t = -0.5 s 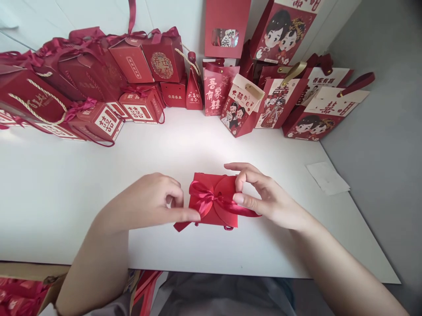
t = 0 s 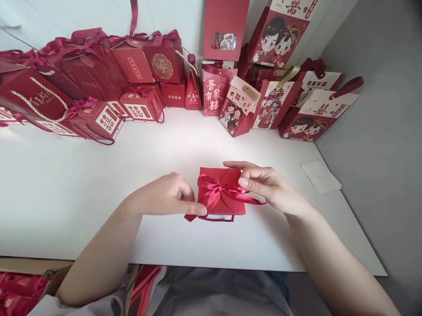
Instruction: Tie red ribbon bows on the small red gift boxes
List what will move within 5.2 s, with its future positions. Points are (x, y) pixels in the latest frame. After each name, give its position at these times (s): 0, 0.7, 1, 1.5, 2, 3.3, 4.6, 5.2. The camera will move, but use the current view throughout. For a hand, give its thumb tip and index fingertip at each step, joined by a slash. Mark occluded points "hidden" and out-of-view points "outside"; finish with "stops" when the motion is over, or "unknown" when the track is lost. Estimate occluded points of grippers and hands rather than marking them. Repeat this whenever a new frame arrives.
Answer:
small red gift box: (222, 191) (225, 191) (224, 192) (225, 192) (226, 192) (231, 196) stops
red satin ribbon bow: (220, 189) (222, 189) (221, 189) (224, 189) (225, 190) (229, 195) (230, 193) (232, 191)
right hand: (237, 181)/(246, 195) (237, 179)/(248, 193) (237, 179)/(247, 191) (237, 179)/(247, 191) (237, 181)/(247, 194) (240, 179)/(251, 195) (257, 186)/(248, 186) (248, 188)/(246, 191)

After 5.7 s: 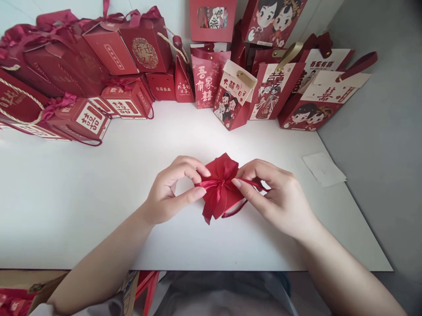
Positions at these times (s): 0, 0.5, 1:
small red gift box: (223, 186) (217, 192) (216, 193)
left hand: (205, 191)/(200, 190) (198, 187)/(190, 189) (194, 168)/(192, 168)

